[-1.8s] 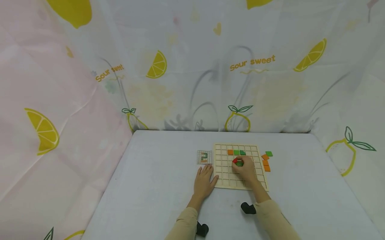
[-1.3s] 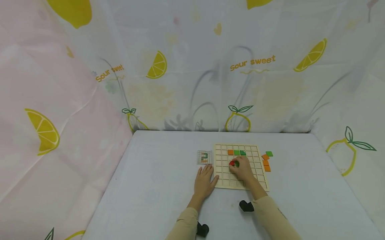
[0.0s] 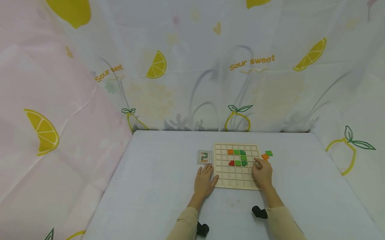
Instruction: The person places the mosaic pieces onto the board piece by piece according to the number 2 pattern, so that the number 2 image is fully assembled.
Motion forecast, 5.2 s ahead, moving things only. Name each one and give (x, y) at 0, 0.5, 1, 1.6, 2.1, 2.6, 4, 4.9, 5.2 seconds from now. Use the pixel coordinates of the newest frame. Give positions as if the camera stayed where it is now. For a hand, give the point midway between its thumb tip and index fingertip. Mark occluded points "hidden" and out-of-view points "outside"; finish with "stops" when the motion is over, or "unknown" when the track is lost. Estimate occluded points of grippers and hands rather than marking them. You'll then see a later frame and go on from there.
right hand: (252, 163) (267, 168) (266, 168) (265, 169) (265, 170) (268, 170) (270, 168) (267, 155) (269, 157)

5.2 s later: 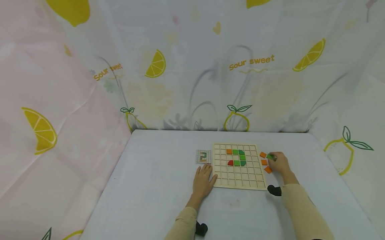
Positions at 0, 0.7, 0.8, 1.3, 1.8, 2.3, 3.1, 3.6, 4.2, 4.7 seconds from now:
light green square tile: (270, 157) (269, 158) (269, 158) (251, 161) (233, 168) stops
right hand: (268, 157) (268, 160) (268, 160) (249, 163) (231, 170) (228, 171) (226, 170) (227, 170) (237, 170) (269, 172)

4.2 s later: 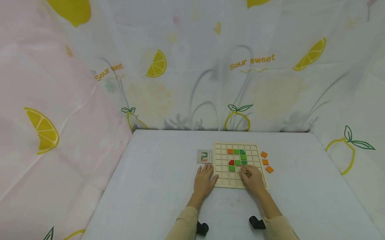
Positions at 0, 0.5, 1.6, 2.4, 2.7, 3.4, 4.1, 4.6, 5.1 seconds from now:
orange square tile: (269, 169) (270, 170) (260, 169) (235, 175) (234, 175) stops
right hand: (238, 169) (269, 171) (259, 172) (233, 178) (231, 177) (228, 176) (225, 174) (227, 176) (229, 176)

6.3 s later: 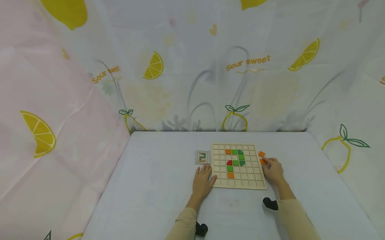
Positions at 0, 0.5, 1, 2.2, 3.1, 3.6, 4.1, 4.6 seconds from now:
orange square tile: (263, 162) (264, 164) (266, 167) (238, 174) stops
right hand: (261, 163) (263, 166) (263, 169) (235, 176) (232, 176) (229, 176) (227, 178) (238, 171)

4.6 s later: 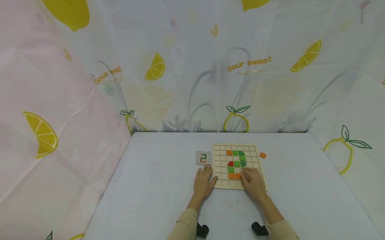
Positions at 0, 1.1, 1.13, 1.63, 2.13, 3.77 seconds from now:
orange square tile: (263, 155) (263, 157) (263, 157) (264, 160) (250, 169) (244, 177)
right hand: (239, 172) (261, 156) (261, 156) (262, 160) (248, 170) (238, 177)

